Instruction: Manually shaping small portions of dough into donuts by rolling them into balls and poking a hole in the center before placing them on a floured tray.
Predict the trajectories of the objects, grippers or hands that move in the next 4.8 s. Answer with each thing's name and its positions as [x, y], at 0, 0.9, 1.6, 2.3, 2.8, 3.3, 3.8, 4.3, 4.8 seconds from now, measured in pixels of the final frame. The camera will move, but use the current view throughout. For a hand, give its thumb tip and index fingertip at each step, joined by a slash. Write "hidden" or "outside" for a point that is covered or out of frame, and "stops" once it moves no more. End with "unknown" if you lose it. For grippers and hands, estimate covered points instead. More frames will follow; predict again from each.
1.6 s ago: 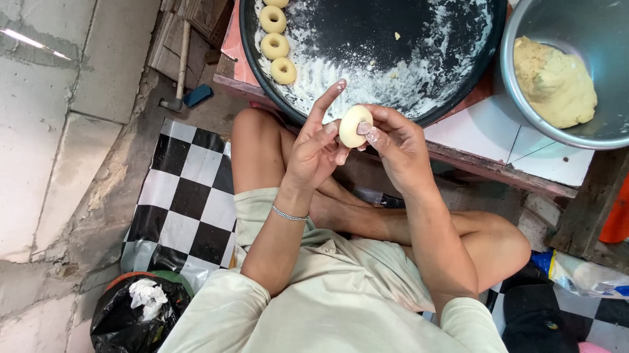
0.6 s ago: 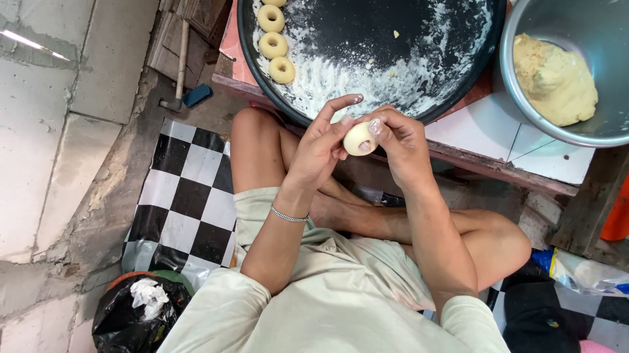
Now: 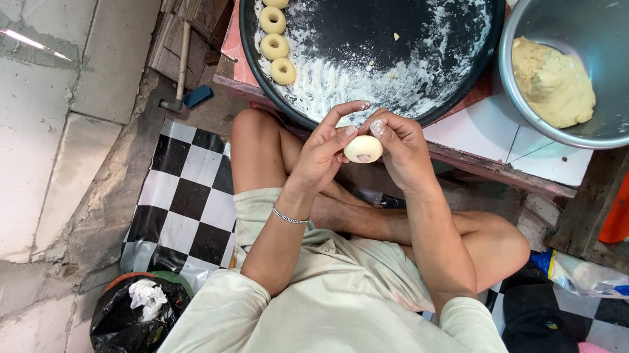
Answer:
pale dough ring: [364, 149] [369, 144] [356, 137] [356, 136] [365, 136] [358, 135] [355, 135] [354, 131] [357, 136]
left hand: [354, 127]/[361, 103] [353, 128]/[365, 104] [341, 117]/[358, 99] [342, 118]/[358, 98] [348, 135]/[352, 91] [339, 122]/[353, 90] [337, 117]/[342, 84] [336, 119]/[351, 89] [338, 121]/[351, 94]
right hand: [375, 122]/[363, 132] [385, 115]/[370, 119] [366, 136]/[366, 107] [368, 131]/[364, 111] [378, 124]/[366, 109] [372, 126]/[362, 108] [370, 126]/[360, 110] [374, 127]/[363, 104] [371, 127]/[359, 112]

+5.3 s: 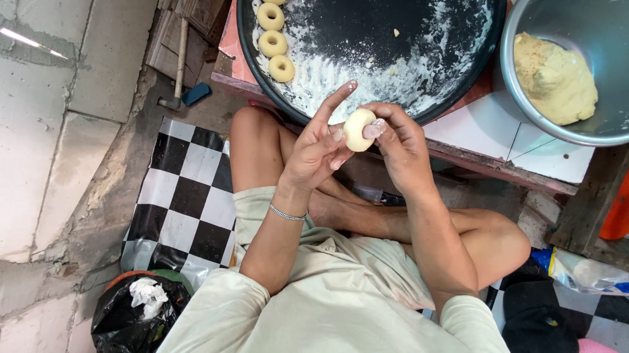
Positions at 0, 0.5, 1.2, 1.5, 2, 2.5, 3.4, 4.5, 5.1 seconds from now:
pale dough ring: [360, 130] [354, 137] [357, 131] [352, 134] [349, 138] [361, 141] [352, 134] [352, 136] [357, 139]
left hand: [342, 132]/[345, 85] [336, 121]/[353, 92] [336, 129]/[346, 85] [336, 121]/[349, 88] [336, 116]/[354, 90] [353, 127]/[358, 98] [335, 121]/[351, 88] [335, 121]/[344, 82] [349, 130]/[353, 98]
right hand: [377, 122]/[365, 107] [368, 130]/[357, 117] [375, 125]/[361, 107] [369, 129]/[355, 113] [364, 130]/[353, 115] [356, 132]/[358, 119] [359, 131]/[356, 111] [370, 129]/[362, 115] [364, 130]/[363, 115]

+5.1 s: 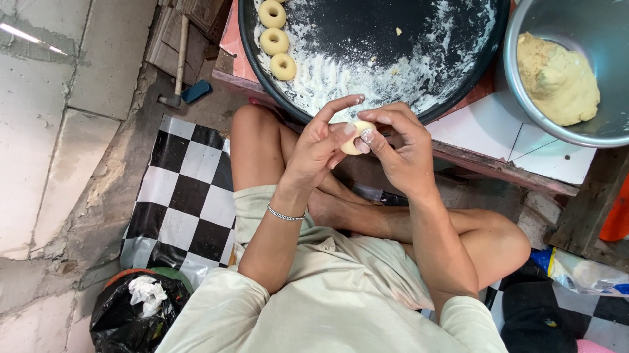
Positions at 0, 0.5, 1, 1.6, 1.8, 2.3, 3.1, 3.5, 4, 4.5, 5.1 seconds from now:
left hand: [350, 128]/[354, 95] [348, 123]/[354, 99] [335, 116]/[347, 80] [336, 112]/[354, 97] [335, 113]/[353, 94] [333, 116]/[345, 87] [336, 114]/[349, 91] [333, 111]/[351, 87] [337, 114]/[355, 89] [332, 117]/[349, 88] [345, 126]/[356, 94]

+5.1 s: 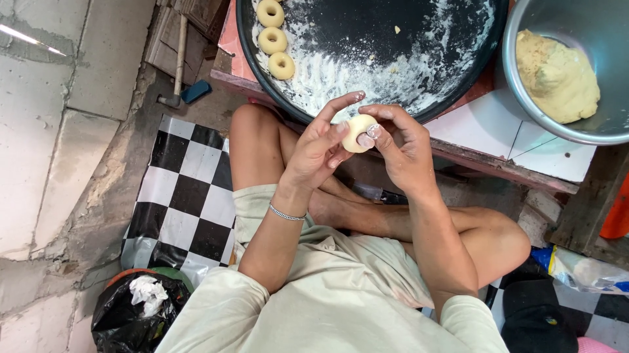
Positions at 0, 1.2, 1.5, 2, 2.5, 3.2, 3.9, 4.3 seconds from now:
left hand: [344, 127]/[355, 94] [337, 121]/[348, 89] [343, 125]/[357, 92] [354, 136]/[352, 92] [346, 126]/[349, 91] [339, 118]/[351, 91] [339, 112]/[357, 90] [333, 115]/[350, 88]

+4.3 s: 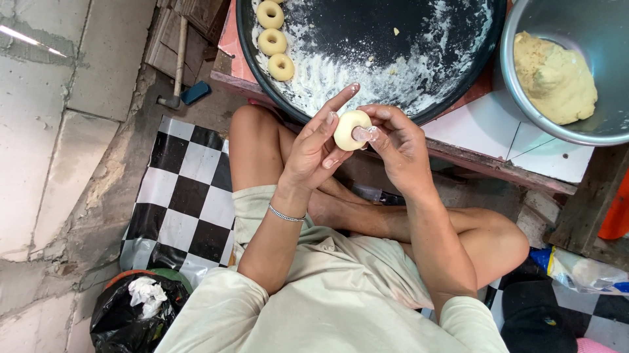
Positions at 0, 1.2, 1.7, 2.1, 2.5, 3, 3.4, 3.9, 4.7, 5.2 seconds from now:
left hand: [332, 115]/[350, 88] [333, 118]/[357, 92] [337, 118]/[356, 90] [340, 124]/[357, 91] [338, 121]/[359, 96] [341, 117]/[361, 97] [343, 119]/[361, 97] [335, 114]/[349, 85] stops

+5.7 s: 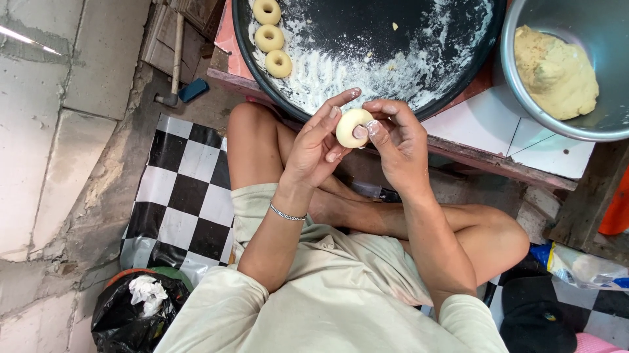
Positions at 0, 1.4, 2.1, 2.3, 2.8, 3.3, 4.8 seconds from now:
pale dough ring: [355, 128] [353, 133] [356, 127] [356, 126] [357, 128] [358, 139] [363, 140]
left hand: [335, 110]/[352, 88] [339, 111]/[354, 86] [339, 119]/[338, 76] [340, 130]/[332, 78] [343, 143]/[340, 80] [344, 122]/[355, 94] [352, 123]/[368, 100]
right hand: [373, 121]/[371, 104] [367, 123]/[363, 107] [373, 121]/[368, 101] [371, 121]/[367, 99] [373, 122]/[368, 102] [372, 123]/[363, 112] [353, 138]/[358, 119]

